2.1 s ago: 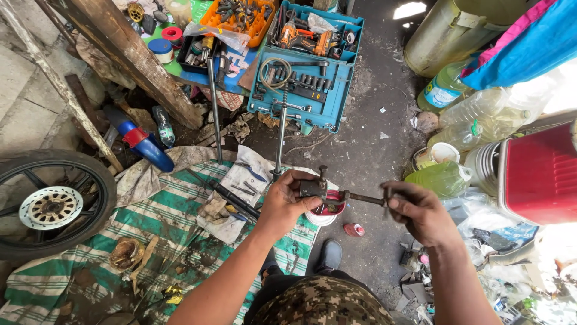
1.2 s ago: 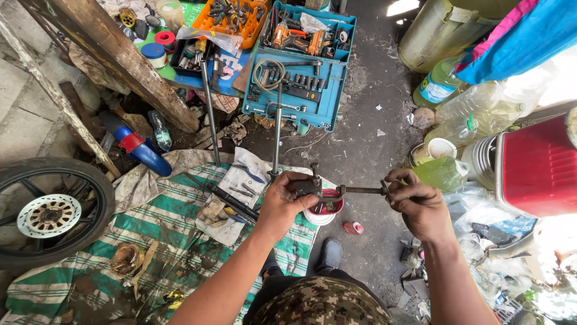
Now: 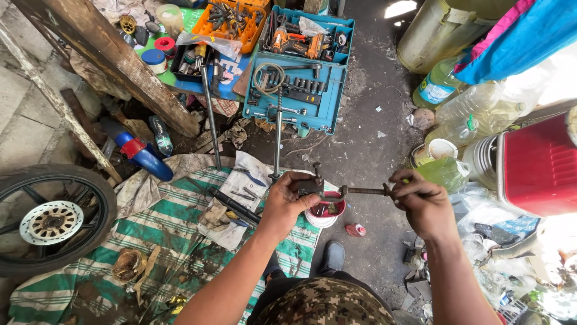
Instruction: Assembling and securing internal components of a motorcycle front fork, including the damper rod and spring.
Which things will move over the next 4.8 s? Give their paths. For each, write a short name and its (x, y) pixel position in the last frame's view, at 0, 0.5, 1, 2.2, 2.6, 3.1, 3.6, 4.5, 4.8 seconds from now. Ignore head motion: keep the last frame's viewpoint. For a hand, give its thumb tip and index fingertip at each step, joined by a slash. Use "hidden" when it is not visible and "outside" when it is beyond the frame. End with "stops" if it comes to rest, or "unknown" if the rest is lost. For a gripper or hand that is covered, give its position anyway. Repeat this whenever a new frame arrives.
T-handle fork spring compressor tool: (343, 191) (341, 193) (344, 194) (340, 187) (341, 186) (342, 191) (337, 174) (341, 169) (341, 169)
small metal fork cap plug: hidden hidden hidden hidden (404, 204) (387, 199) (370, 195) (335, 184) (335, 183)
left hand: (317, 198)/(308, 178) (315, 198)/(306, 178) (320, 203)/(308, 182) (316, 198)/(305, 176) (317, 196)/(305, 174) (320, 203)/(314, 190) (330, 207)/(326, 175) (341, 199)/(328, 170) (341, 195)/(331, 169)
right hand: (398, 194)/(398, 194) (403, 187)/(384, 180) (388, 204)/(392, 170) (390, 191)/(381, 180) (396, 175)/(382, 184) (382, 189)/(390, 194) (372, 201)/(372, 187) (336, 186)/(350, 179) (334, 181)/(349, 175)

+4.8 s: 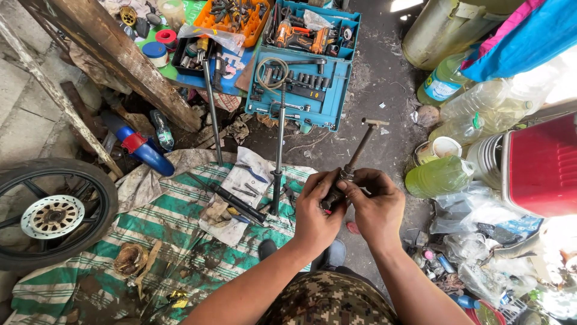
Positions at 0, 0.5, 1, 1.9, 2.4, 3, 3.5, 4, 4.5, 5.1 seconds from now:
T-handle fork spring compressor tool: (348, 170) (349, 174) (355, 186) (359, 187) (367, 189) (371, 185) (372, 188) (369, 185) (382, 196) (351, 231)
small metal fork cap plug: (341, 184) (342, 185) (346, 193) (349, 194) (356, 195) (359, 191) (360, 192) (359, 190) hidden hidden
left hand: (347, 197)/(338, 171) (351, 191)/(342, 178) (355, 203)/(345, 189) (357, 201)/(345, 192) (363, 203)/(348, 189) (364, 200)/(353, 186) (365, 202)/(354, 189) (368, 201)/(356, 183) (302, 168)/(294, 158) (294, 119)/(283, 116)
right hand: (340, 182)/(356, 177) (342, 183)/(355, 182) (350, 205)/(350, 184) (351, 204)/(352, 188) (355, 206)/(356, 193) (359, 201)/(359, 187) (362, 202)/(359, 186) (366, 195)/(362, 183) (378, 201)/(377, 192) unknown

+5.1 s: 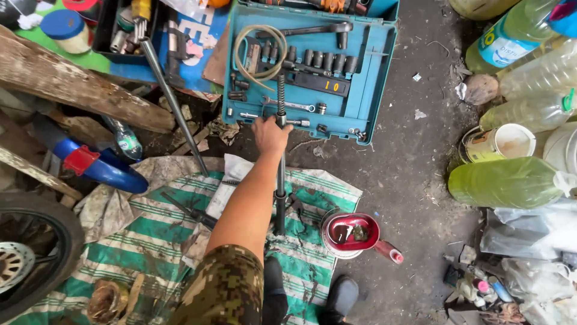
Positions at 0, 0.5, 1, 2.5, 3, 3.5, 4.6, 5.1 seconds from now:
T-handle fork spring compressor tool: (388, 318) (357, 318) (320, 305) outside hidden hidden outside outside
fork leg with coil spring: (280, 162) (266, 213) (269, 243) outside outside (271, 321) outside outside
left hand: (291, 125)/(275, 119) (277, 205)/(266, 195) (288, 245)/(273, 246) outside outside (305, 306)/(289, 294) outside/(302, 308) outside/(300, 309)

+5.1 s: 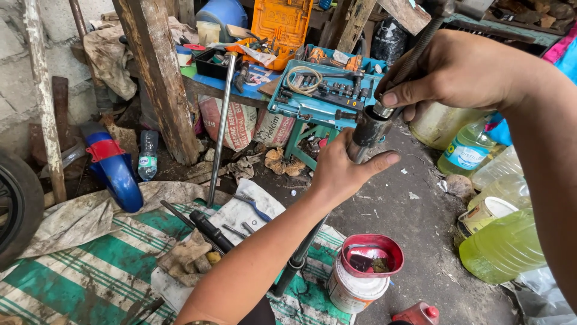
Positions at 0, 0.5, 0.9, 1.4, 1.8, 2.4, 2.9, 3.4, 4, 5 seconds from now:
T-handle fork spring compressor tool: (389, 94) (382, 109) (384, 109) (385, 109) (385, 110) (383, 107) (384, 106) (383, 106) (382, 107) (420, 72)
small metal fork cap plug: (382, 109) (376, 124) (377, 126) (380, 125) (380, 127) (376, 124) (376, 124) (374, 123) (374, 125) (410, 86)
right hand: (384, 104)/(393, 114) (378, 121)/(378, 122) (381, 122)/(382, 123) (379, 122)/(378, 118) (381, 123)/(379, 123) (379, 120)/(376, 120) (386, 126)/(376, 115) (384, 124)/(379, 113) (384, 126)/(382, 119) (419, 81)/(410, 72)

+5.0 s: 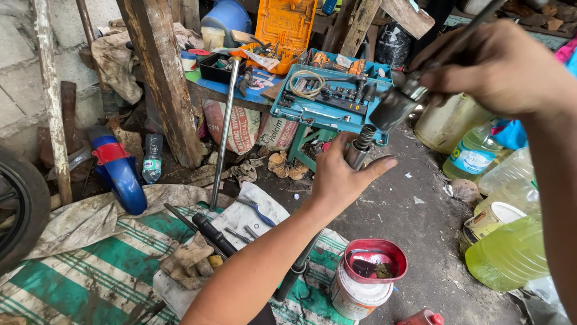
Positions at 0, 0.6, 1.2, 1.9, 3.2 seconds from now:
T-handle fork spring compressor tool: (422, 76) (400, 92) (403, 98) (399, 101) (398, 119)
small metal fork cap plug: (413, 89) (391, 110) (395, 116) (389, 119) (386, 138)
left hand: (391, 165)/(365, 148) (398, 164)/(370, 151) (399, 151)/(385, 153) (393, 151)/(385, 149) (389, 164)/(382, 177)
right hand: (422, 85)/(412, 76) (398, 102)/(402, 103) (400, 111)/(400, 106) (396, 115)/(389, 95) (421, 20)/(433, 21)

